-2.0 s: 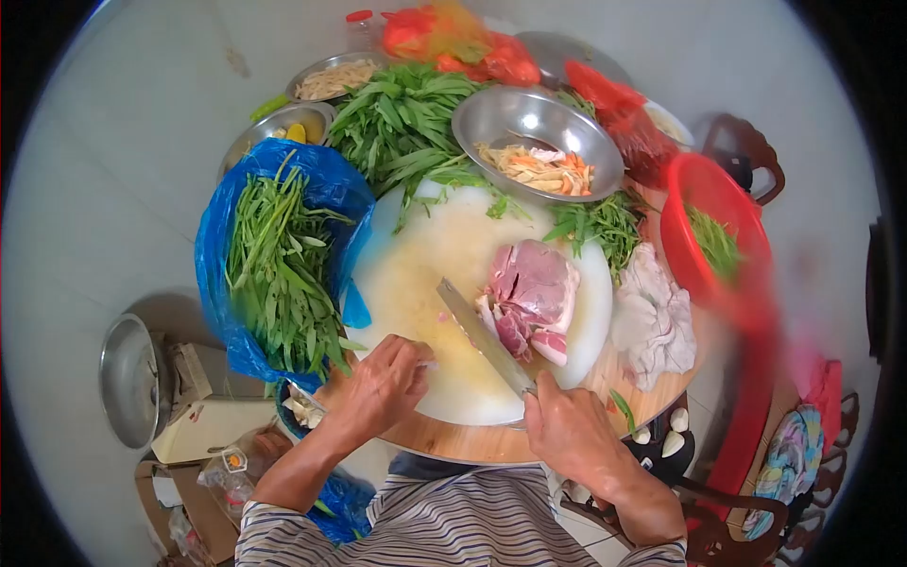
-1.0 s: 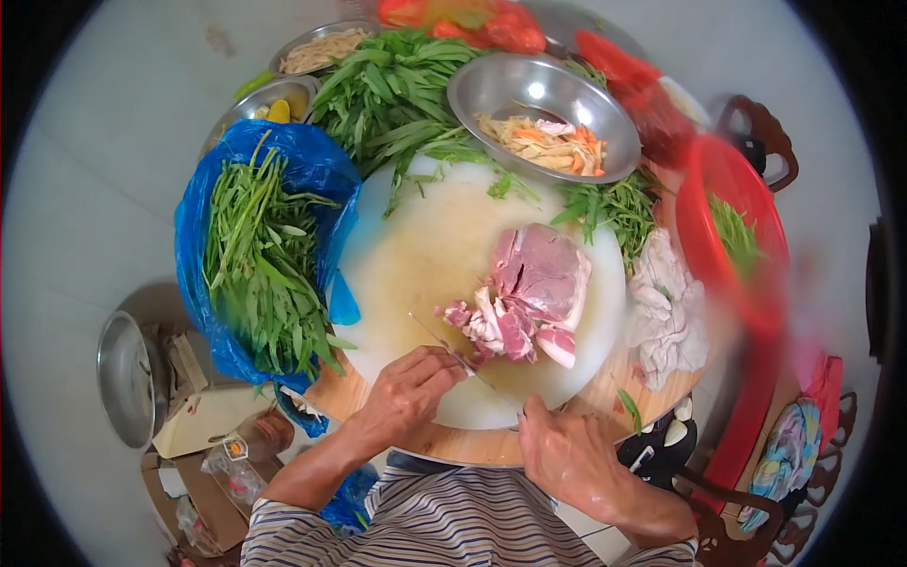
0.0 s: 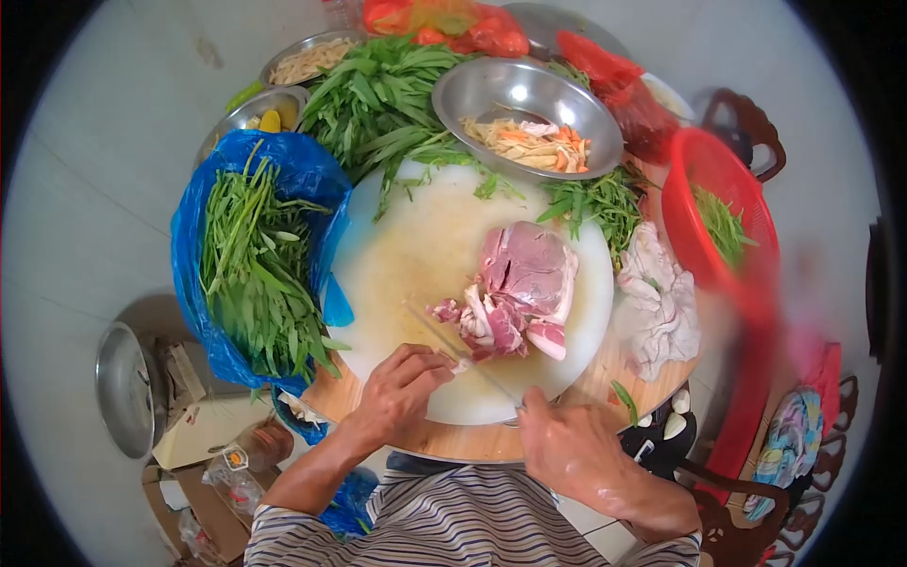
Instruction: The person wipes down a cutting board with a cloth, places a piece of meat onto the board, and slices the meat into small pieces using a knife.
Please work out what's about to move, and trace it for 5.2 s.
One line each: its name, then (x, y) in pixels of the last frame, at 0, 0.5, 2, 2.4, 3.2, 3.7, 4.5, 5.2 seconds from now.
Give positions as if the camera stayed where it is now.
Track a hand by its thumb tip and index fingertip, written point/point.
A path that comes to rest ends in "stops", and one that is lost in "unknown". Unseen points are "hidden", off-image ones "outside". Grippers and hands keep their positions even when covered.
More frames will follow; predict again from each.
steel cleaver knife: (468, 359) (479, 388) (441, 354) (487, 391) (576, 350) (533, 370) (486, 350) (478, 345)
small piece of pork: (458, 364) (450, 366) (445, 367) (438, 362) hidden hidden hidden hidden
strip of fatty pork: (478, 312) (478, 312) (478, 312) (478, 312) (490, 288) (420, 338) (424, 362) (443, 367)
left hand: (430, 388)/(448, 370) (426, 390)/(448, 371) (423, 391)/(441, 375) (428, 377)/(439, 369) (484, 314)/(486, 265) (390, 312)/(359, 242) (418, 389)/(419, 351) (426, 381)/(433, 361)
right hand: (533, 425)/(541, 416) (547, 454)/(553, 436) (500, 416)/(508, 403) (553, 453)/(560, 435) (599, 417)/(604, 415) (569, 434)/(576, 423) (536, 408)/(553, 403) (530, 406)/(547, 404)

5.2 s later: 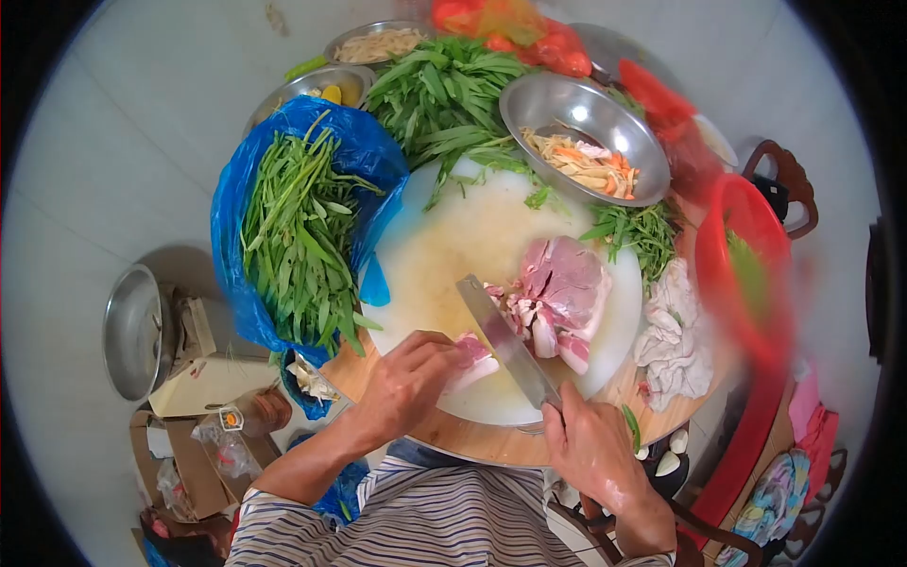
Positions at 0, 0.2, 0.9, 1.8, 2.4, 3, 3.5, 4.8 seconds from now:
steel cleaver knife: (510, 346) (497, 352) (497, 356) (507, 367) (483, 332) (491, 338) (493, 355) (482, 333)
left hand: (454, 372)/(465, 354) (462, 384)/(478, 371) (468, 382)/(488, 368) (465, 390)/(491, 375) (467, 386)/(490, 376) stops
right hand: (549, 413)/(564, 413) (540, 414)/(555, 414) (535, 426)/(548, 420) (539, 439)/(554, 434) (521, 421)/(529, 408) (534, 420)/(541, 403) (528, 429)/(543, 425) (527, 413)/(535, 391)

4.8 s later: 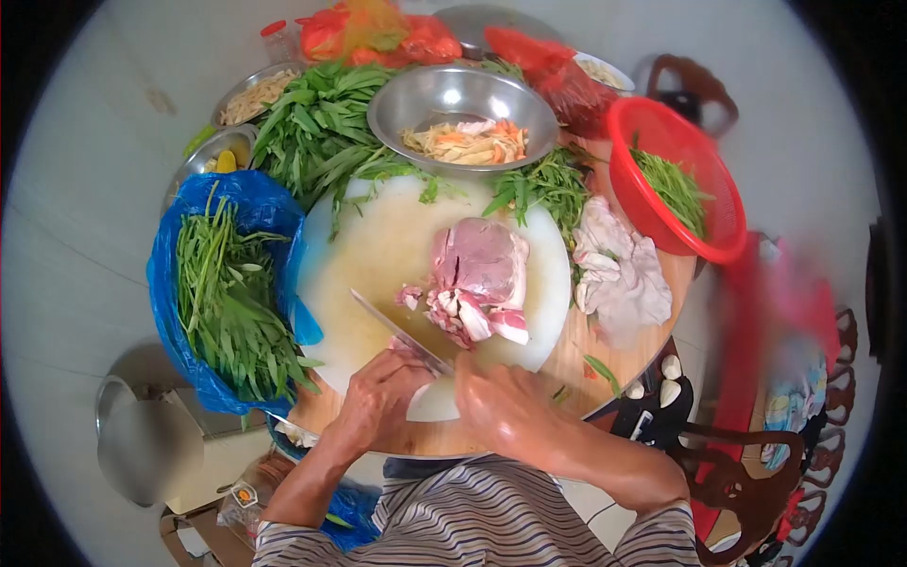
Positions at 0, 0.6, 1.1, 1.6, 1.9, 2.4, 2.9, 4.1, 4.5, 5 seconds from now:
steel cleaver knife: (407, 337) (438, 363) (380, 328) (419, 357) (419, 357) (392, 334) (409, 353) (424, 359) (372, 334) (411, 358)
left hand: (415, 387)/(432, 376) (417, 385)/(431, 376) (411, 391)/(425, 380) (410, 389)/(418, 378) (414, 392)/(425, 381) (415, 391)/(423, 381) (420, 392)/(424, 384) (405, 395)/(409, 384) stops
right hand: (477, 398)/(478, 375) (492, 421)/(507, 412) (449, 395)/(453, 376) (476, 416)/(490, 408) (478, 418)/(488, 408) (454, 402)/(459, 385) (479, 425)/(483, 411) (479, 412)/(492, 407) (440, 393)/(443, 380) (467, 416)/(483, 410)

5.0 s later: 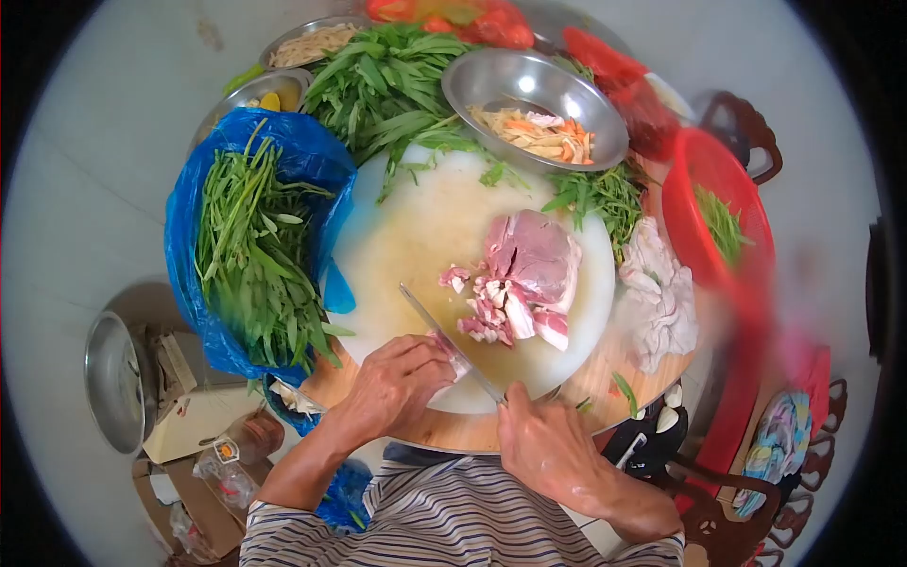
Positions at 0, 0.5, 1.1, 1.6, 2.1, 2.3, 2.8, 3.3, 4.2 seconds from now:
steel cleaver knife: (455, 347) (457, 356) (458, 361) (444, 346) (445, 359) (451, 365) (414, 330) (416, 336) (457, 353)
strip of fatty pork: (449, 361) (451, 366) (448, 375) (447, 374) (445, 380) (445, 380) (436, 375) (435, 378) (439, 369)
right hand: (504, 416)/(520, 412) (504, 427)/(521, 423) (502, 431)/(520, 425) (497, 413)/(507, 401) (498, 427)/(511, 423) (506, 437)/(516, 423) (480, 403)/(484, 388) (484, 411)/(488, 396) (502, 415)/(520, 413)

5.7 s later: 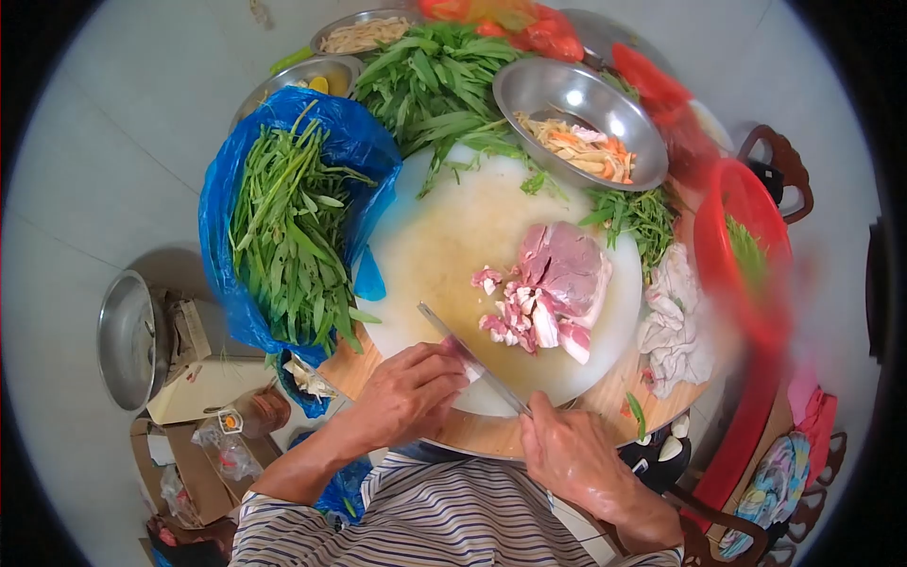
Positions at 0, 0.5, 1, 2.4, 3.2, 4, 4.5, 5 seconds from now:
steel cleaver knife: (476, 363) (471, 362) (468, 361) (470, 355) (485, 311) (471, 376) (469, 375) (479, 366)
left hand: (453, 399)/(467, 381) (451, 391)/(464, 377) (450, 386)/(462, 377) (450, 384)/(456, 377) stops
right hand: (527, 423)/(541, 418) (520, 429)/(531, 424) (515, 436)/(526, 429) (516, 427)/(531, 427) (527, 389)/(535, 382) (530, 450)/(537, 440) (526, 449)/(533, 435) (538, 439)/(544, 427)

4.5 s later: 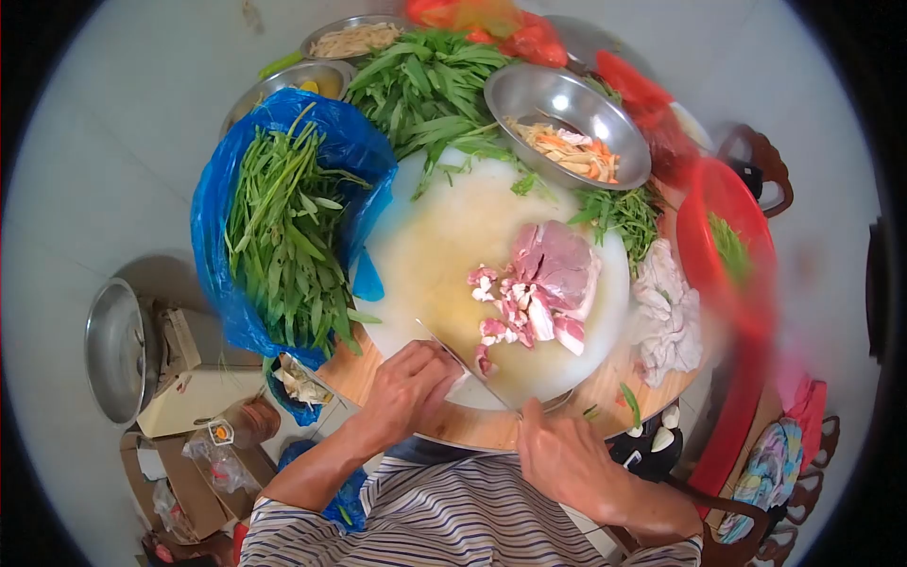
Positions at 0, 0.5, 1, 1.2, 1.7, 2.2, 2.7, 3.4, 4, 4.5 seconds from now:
steel cleaver knife: (471, 370) (480, 361) (467, 359) (409, 317) (471, 351) (459, 358) (472, 376) (467, 377) (479, 387) (483, 334)
right hand: (531, 438)/(535, 425) (541, 428)/(546, 416) (513, 424)/(526, 418) (476, 390)/(481, 375) (521, 414)/(537, 413) (511, 422)/(524, 419) (524, 440)/(534, 433) (523, 444)/(536, 433) (538, 448)/(548, 434) (532, 404)/(544, 399)

